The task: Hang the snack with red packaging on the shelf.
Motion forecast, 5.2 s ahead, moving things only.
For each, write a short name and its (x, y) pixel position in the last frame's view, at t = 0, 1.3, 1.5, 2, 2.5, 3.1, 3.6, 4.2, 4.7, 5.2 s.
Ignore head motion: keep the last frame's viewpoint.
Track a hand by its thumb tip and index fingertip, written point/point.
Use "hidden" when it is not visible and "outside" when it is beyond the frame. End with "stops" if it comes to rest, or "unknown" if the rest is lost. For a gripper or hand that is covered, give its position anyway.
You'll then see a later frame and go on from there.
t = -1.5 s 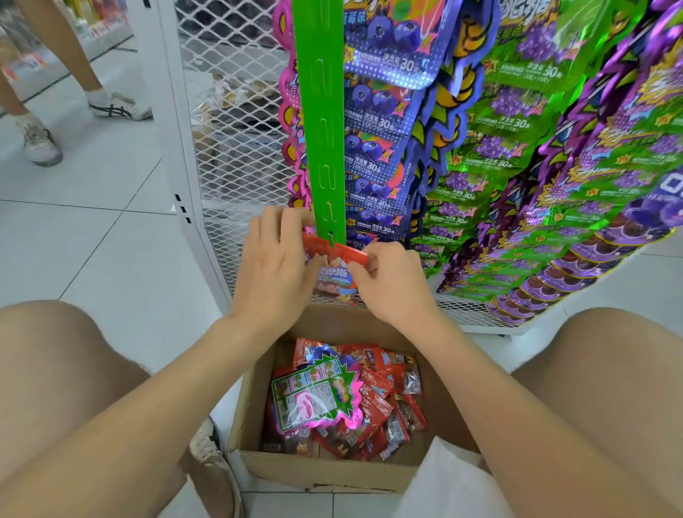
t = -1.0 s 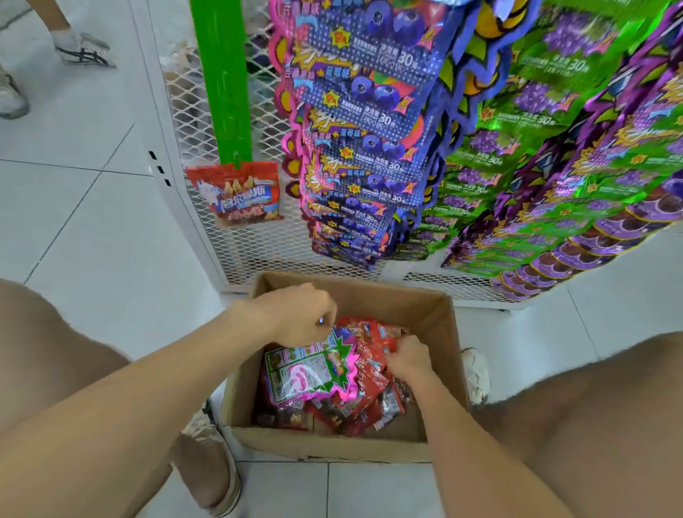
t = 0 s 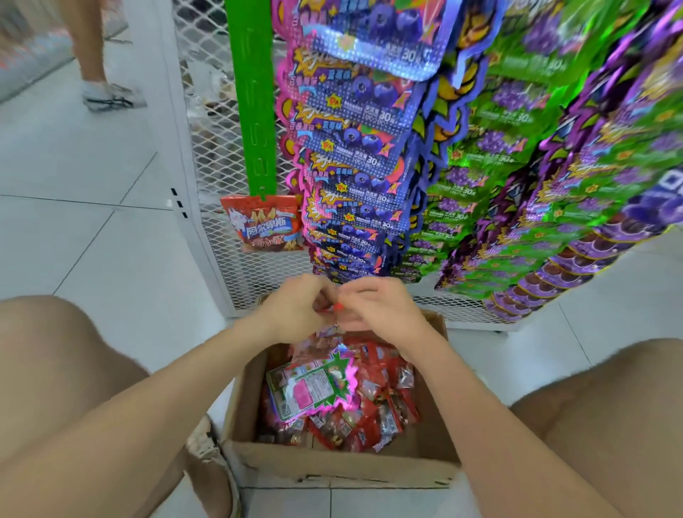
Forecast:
red candy packet: (333, 320) (272, 231) (264, 235) (279, 242) (262, 208) stops
red candy packet: hidden hidden hidden hidden hidden (356, 385) (351, 322) (302, 277) (308, 221) (267, 195)
green plastic hanging strip: (254, 96) (254, 52) (257, 46) (275, 69) (273, 106) (273, 106) (273, 106) (273, 106) (256, 36) (251, 6)
left hand: (341, 323)/(334, 312) (256, 167)/(271, 189) (255, 173)/(268, 195) (264, 209)/(261, 186) (318, 342)/(321, 341) (331, 352)/(328, 354) (332, 373)/(331, 321) (286, 261)/(299, 257) (250, 157)/(256, 128) (240, 133)/(255, 171)
right hand: (340, 300)/(338, 295) (283, 187)/(287, 181) (276, 186)/(285, 181) (289, 212)/(296, 211) (375, 347)/(375, 356) (352, 407)/(354, 399) (352, 322)/(351, 312) (320, 260)/(341, 274) (319, 187)/(308, 184) (284, 128)/(288, 168)

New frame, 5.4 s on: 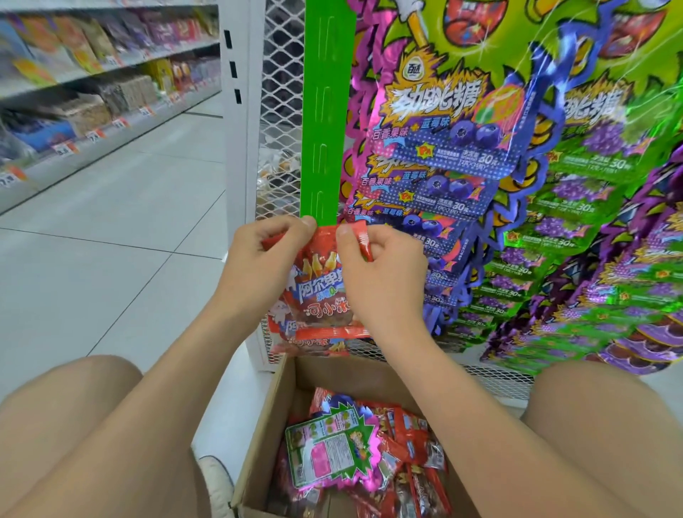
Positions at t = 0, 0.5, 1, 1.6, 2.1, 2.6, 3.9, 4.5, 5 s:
red candy packet: (329, 280) (327, 273) (323, 291) (318, 253) stops
green and pink cartoon candy bag: (331, 449) (331, 449) (331, 449) (331, 449) (334, 449) (362, 404) (506, 36) outside outside
green plastic hanging strip: (326, 107) (330, 106) (330, 116) outside stops
left hand: (312, 217)/(321, 244) (310, 218)/(324, 242) (316, 219)/(325, 243) (343, 330)/(351, 313) (342, 404)/(340, 412) (354, 455)/(357, 393) outside outside outside
right hand: (346, 222)/(348, 259) (346, 224)/(350, 244) (350, 238)/(353, 263) (380, 381)/(387, 397) (369, 480)/(367, 480) (365, 404)/(380, 391) outside outside outside

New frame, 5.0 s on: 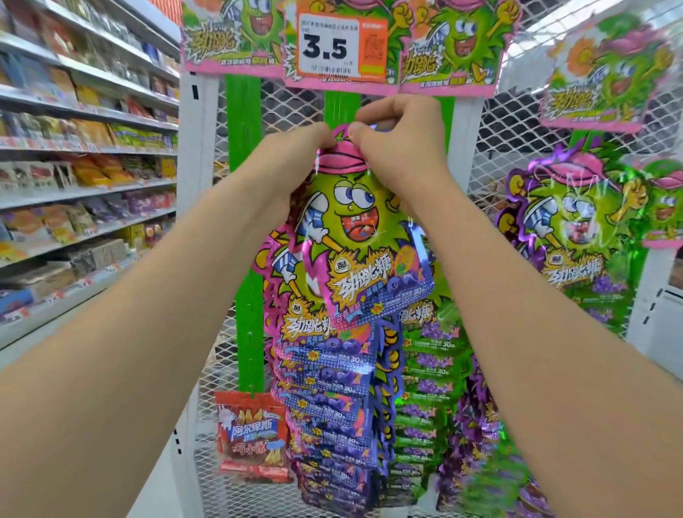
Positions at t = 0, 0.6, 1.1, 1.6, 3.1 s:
green and pink cartoon candy bag: (363, 230) (328, 244) stops
red candy packet: hidden hidden outside outside (259, 416)
green plastic hanging strip: (248, 256) (248, 256) (248, 256) (248, 256) (226, 322)
left hand: (340, 144)/(332, 155) (314, 407)/(318, 399) outside outside (238, 360)/(252, 379)
right hand: (356, 124)/(357, 118) (346, 435)/(335, 433) outside outside (268, 387)/(269, 408)

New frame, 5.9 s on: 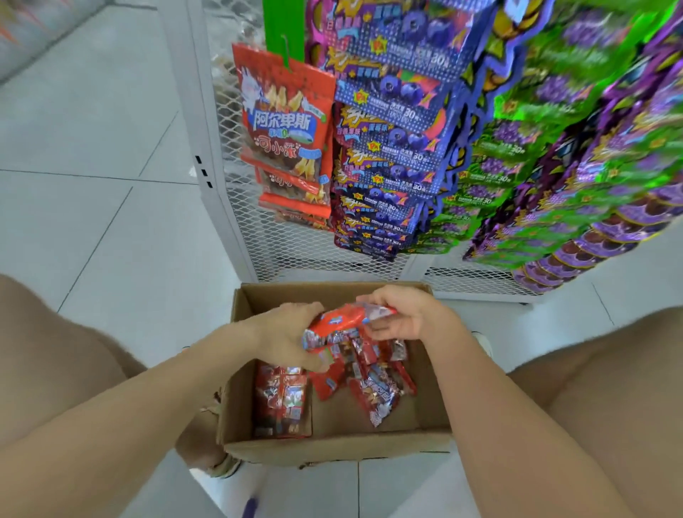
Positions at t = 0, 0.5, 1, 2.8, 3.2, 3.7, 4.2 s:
red candy packet: (344, 321) (311, 258) (309, 196) (284, 86) (272, 116) stops
red candy packet: (377, 392) (377, 392) (377, 392) (377, 392) (377, 392) (369, 393) (344, 360)
left hand: (318, 360)/(321, 324) (312, 239)/(290, 227) (301, 133)/(296, 153) (276, 106)/(219, 30) (315, 329)/(318, 315) unknown
right hand: (370, 308)/(357, 306) (325, 260)/(330, 259) (327, 177)/(328, 186) (327, 109)/(343, 74) (381, 323)/(380, 339) (377, 389)/(394, 377) (360, 362)/(349, 350)

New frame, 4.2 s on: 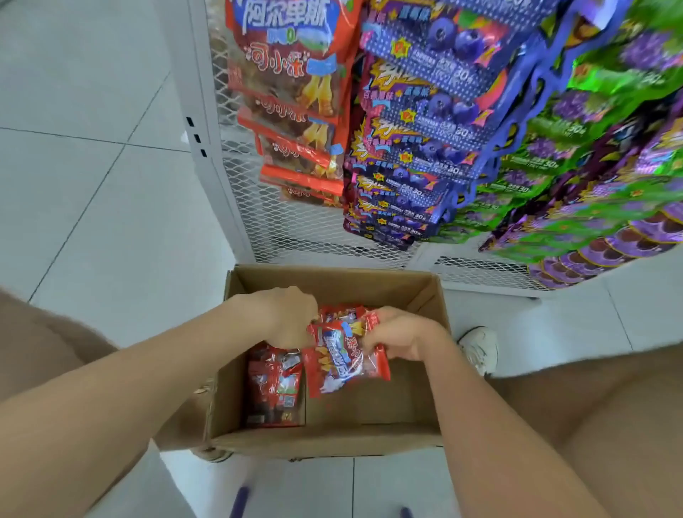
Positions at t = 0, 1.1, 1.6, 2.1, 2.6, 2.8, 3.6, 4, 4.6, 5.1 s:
red candy packet: (346, 352) hidden outside outside outside outside outside stops
red candy packet: hidden hidden hidden hidden hidden hidden hidden (382, 321) (366, 322) (310, 252)
left hand: (314, 338)/(295, 328) outside outside outside outside outside (299, 199)/(310, 185) (308, 316)/(308, 320) (311, 320)/(313, 318) (297, 215)/(288, 229)
right hand: (364, 357)/(352, 343) outside outside outside outside outside (329, 240)/(314, 241) (361, 345)/(372, 334) (366, 329)/(366, 319) (326, 230)/(332, 252)

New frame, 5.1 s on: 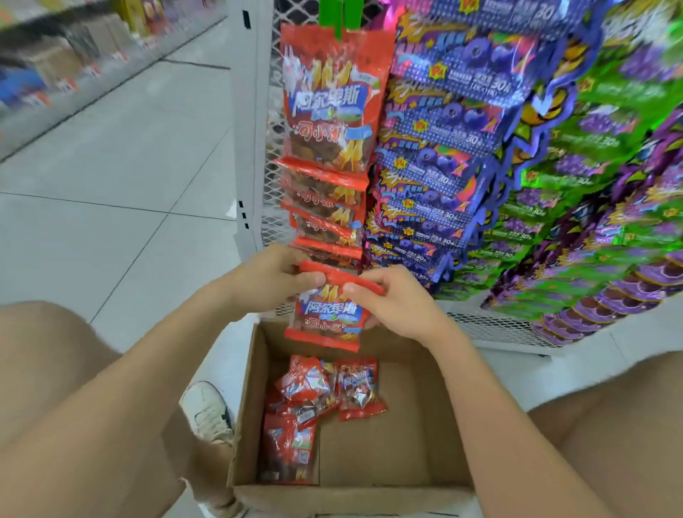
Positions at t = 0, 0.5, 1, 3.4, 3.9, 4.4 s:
red candy packet: (331, 307) (367, 99) outside (340, 49) stops
red candy packet: hidden hidden hidden (351, 313) (366, 223) outside
green plastic hanging strip: (340, 14) (340, 14) outside hidden outside outside
left hand: (323, 276)/(315, 287) (266, 26)/outside outside (360, 290)/(357, 312) (363, 185)/(369, 177) outside
right hand: (346, 288)/(351, 306) (390, 40)/(388, 30) outside (344, 328)/(340, 326) (398, 199)/(391, 200) outside

